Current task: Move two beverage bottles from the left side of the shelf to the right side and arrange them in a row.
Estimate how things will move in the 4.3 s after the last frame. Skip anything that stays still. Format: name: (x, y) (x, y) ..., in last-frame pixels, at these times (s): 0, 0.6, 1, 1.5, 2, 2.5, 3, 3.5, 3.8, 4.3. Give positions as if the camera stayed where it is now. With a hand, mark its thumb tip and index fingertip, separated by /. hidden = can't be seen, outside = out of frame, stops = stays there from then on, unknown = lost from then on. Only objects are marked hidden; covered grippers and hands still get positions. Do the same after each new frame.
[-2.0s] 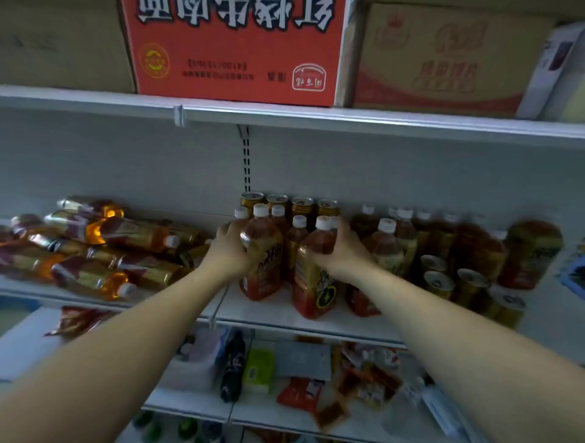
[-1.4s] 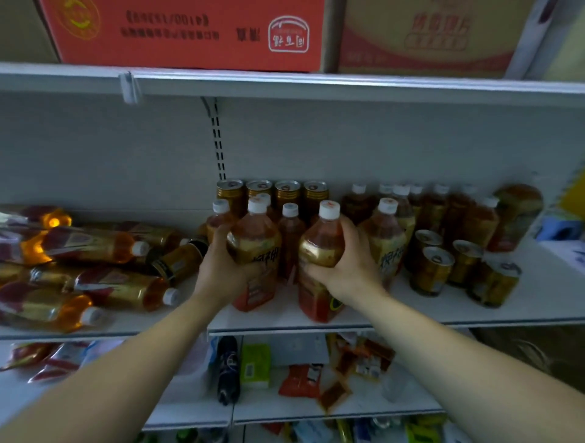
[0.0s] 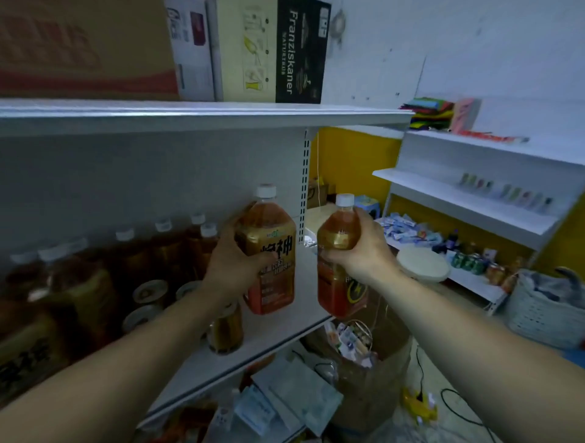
large amber drink bottle: (268, 254) (277, 251) (273, 248) (279, 244) (276, 232) stops
large amber drink bottle: (341, 258) (316, 229) (306, 221) (301, 217) (302, 208) stops
large amber drink bottle: (23, 352) (23, 352) (23, 352) (23, 352) (23, 352) (23, 352) (20, 359) outside outside (126, 378)
large amber drink bottle: (78, 297) (78, 297) (78, 297) (78, 297) (78, 297) (78, 297) (84, 306) (26, 347) (9, 379) (247, 334)
left hand: (275, 253)/(249, 213) (283, 252)/(253, 222) (279, 255)/(251, 225) (285, 252)/(257, 220) (227, 257)/(205, 224) outside (13, 352)/outside outside outside (120, 407)/(99, 305)
right hand: (320, 252)/(351, 206) (299, 229)/(309, 195) (297, 232)/(302, 196) (292, 232)/(295, 194) (243, 204)/(240, 178) (3, 311)/(29, 252) (23, 275)/(47, 242) outside/(5, 260) outside/(15, 311) (219, 319)/(248, 269)

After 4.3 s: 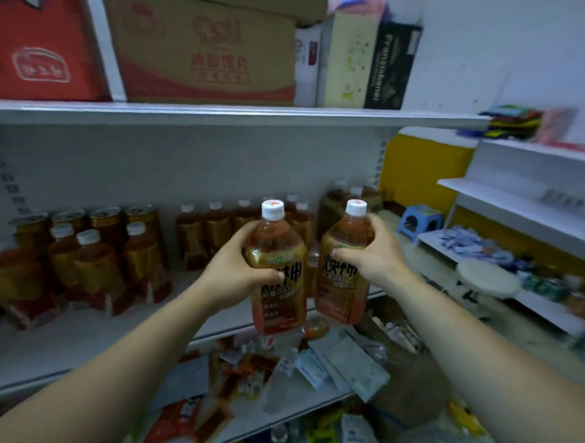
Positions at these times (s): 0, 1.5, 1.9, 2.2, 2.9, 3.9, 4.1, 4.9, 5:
large amber drink bottle: (277, 272) (366, 240) stops
large amber drink bottle: (346, 265) (387, 217) (385, 200) stops
small amber drink bottle: (101, 274) (101, 274) (101, 274) (101, 274) (101, 274) (142, 270) (200, 277) (184, 266) (186, 261)
small amber drink bottle: (146, 263) (146, 263) (146, 263) (146, 263) (146, 263) (204, 271) (257, 273) (228, 234) (225, 234)
left hand: (285, 278)/(272, 223) (375, 243)/(354, 212) (372, 220)/(349, 196) (282, 247)/(257, 221) (82, 281)/(72, 260) (142, 274)/(126, 241) (201, 280)/(185, 245) (194, 266)/(181, 239) (196, 260)/(182, 235)
right hand: (328, 251)/(351, 221) (382, 216)/(376, 190) (369, 182)/(366, 164) (289, 199)/(286, 177) (108, 241)/(116, 206) (179, 251)/(196, 239) (234, 250)/(253, 238) (212, 211)/(221, 202) (206, 215)/(217, 204)

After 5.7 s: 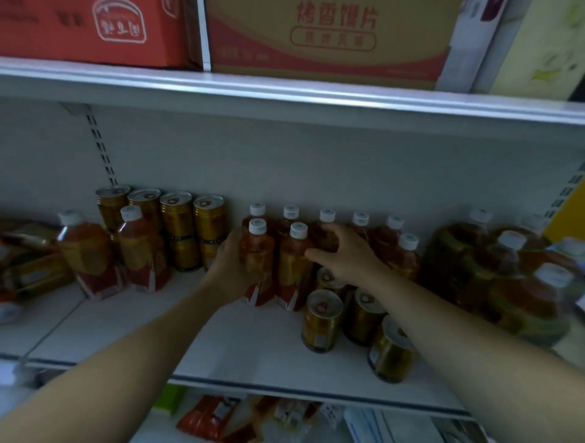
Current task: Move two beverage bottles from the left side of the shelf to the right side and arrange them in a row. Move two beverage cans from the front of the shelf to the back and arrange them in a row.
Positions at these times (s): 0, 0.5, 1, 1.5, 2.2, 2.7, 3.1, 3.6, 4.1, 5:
small amber drink bottle: (257, 262) (255, 249) stops
small amber drink bottle: (89, 256) (89, 256) (89, 256) (89, 256) (89, 256) (89, 256) (90, 251) (51, 273) (222, 339) (257, 290)
small amber drink bottle: (142, 248) (142, 248) (142, 248) (142, 248) (142, 248) (142, 248) (134, 248) (98, 263) (304, 360) (298, 296)
gold drink can: (322, 321) (325, 319) (253, 327) (68, 342) (165, 295) (172, 275) stops
gold drink can: (394, 350) (393, 347) (326, 341) (158, 330) (208, 288) (203, 274) (208, 273) stops
left hand: (266, 271)/(252, 230) (349, 325)/(312, 283) (268, 331)/(248, 300) (78, 349)/(57, 308) (160, 301)/(159, 260) (163, 282)/(177, 249) (89, 254)/(72, 205) (43, 289)/(46, 230) (223, 361)/(227, 289) (263, 303)/(264, 256)
right hand: (304, 248)/(320, 222) (373, 342)/(393, 301) (303, 346)/(320, 310) (126, 328)/(162, 297) (186, 291)/(217, 263) (195, 281)/(212, 246) (101, 239)/(141, 212) (76, 252)/(102, 230) (280, 338)/(315, 309) (283, 290)/(308, 254)

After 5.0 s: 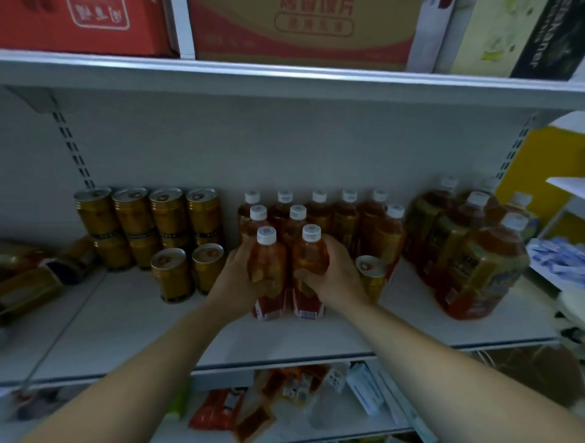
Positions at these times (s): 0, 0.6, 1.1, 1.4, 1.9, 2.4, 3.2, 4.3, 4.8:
small amber drink bottle: (310, 271) (325, 273) (323, 274) (387, 282) (396, 270) stops
gold drink can: (369, 277) (365, 282) (402, 296) (425, 305) (431, 304) (412, 319) (179, 316) (139, 264) (138, 263)
gold drink can: (329, 265) (329, 265) (329, 265) (329, 265) (336, 281) (344, 299) (108, 340) (108, 267) (99, 259)
left hand: (277, 283)/(270, 239) (325, 291)/(293, 244) (339, 272)/(308, 244) (398, 284)/(383, 250) (357, 259)/(344, 228) (352, 305)/(344, 269) (119, 343)/(83, 308) (99, 273)/(98, 238) (132, 273)/(133, 239)
right hand: (293, 268)/(312, 232) (354, 291)/(363, 258) (395, 306)/(402, 274) (418, 312)/(428, 281) (423, 312)/(431, 279) (400, 333)/(403, 293) (160, 327)/(173, 279) (145, 270)/(143, 235) (167, 270)/(197, 241)

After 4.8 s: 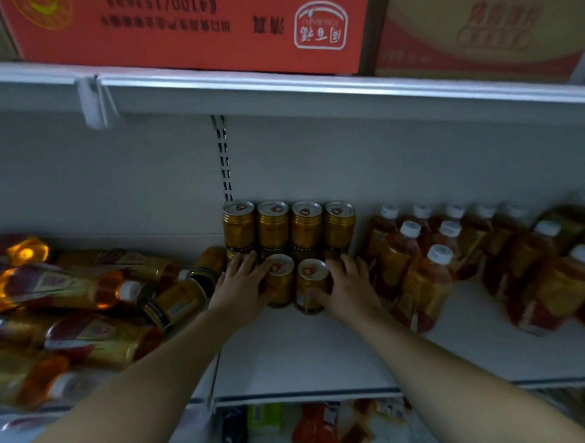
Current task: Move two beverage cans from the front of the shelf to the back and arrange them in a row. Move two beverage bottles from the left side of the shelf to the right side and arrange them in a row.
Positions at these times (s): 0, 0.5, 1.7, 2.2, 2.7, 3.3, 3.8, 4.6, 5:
small amber drink bottle: (398, 256) (398, 256) (406, 267) (457, 293) (483, 281) (497, 281) stops
small amber drink bottle: (425, 290) (425, 290) (477, 283) (504, 246) stops
small amber drink bottle: (553, 292) (553, 292) (553, 292) (553, 292) (530, 281) (541, 267) stops
small amber drink bottle: (27, 376) (27, 376) (27, 376) (27, 376) (27, 376) (27, 376) (27, 376) (24, 377) outside
small amber drink bottle: (69, 287) (69, 287) (69, 287) (69, 287) (69, 287) (69, 287) (69, 287) (61, 282) (25, 277)
left hand: (274, 288)/(269, 253) (290, 284)/(286, 248) (420, 264)/(395, 237) (457, 296)/(454, 263) (489, 288)/(458, 251) (385, 313)/(363, 268) (72, 436)/(40, 369) (4, 396)/(37, 328) outside
right hand: (309, 286)/(328, 256) (321, 270)/(337, 240) (471, 276)/(505, 229) (544, 256)/outside (520, 275)/(538, 239) (429, 256)/(424, 218) (155, 314)/(180, 257) (75, 310)/(93, 247) (18, 285)/(55, 200)

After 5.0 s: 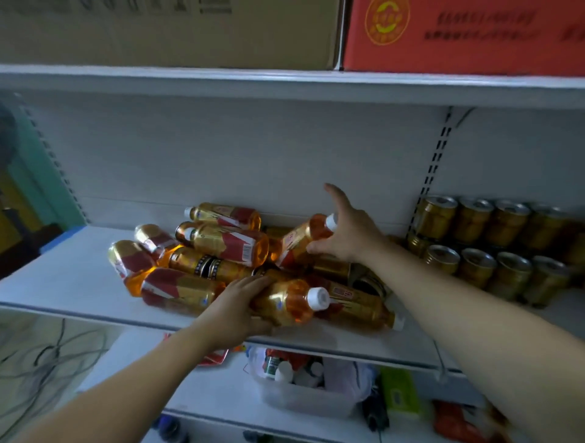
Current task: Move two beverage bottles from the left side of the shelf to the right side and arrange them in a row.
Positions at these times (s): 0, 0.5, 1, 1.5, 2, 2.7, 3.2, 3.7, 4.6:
small amber drink bottle: (279, 301) (262, 277) (335, 252) outside outside outside outside outside outside
small amber drink bottle: (303, 241) (307, 229) (416, 259) outside outside outside outside outside outside
left hand: (275, 325)/(273, 270) (268, 298)/(255, 261) (337, 254)/(333, 238) outside outside outside outside outside outside
right hand: (304, 247)/(326, 183) (290, 223)/(311, 200) (429, 227)/(448, 215) outside outside outside outside outside outside

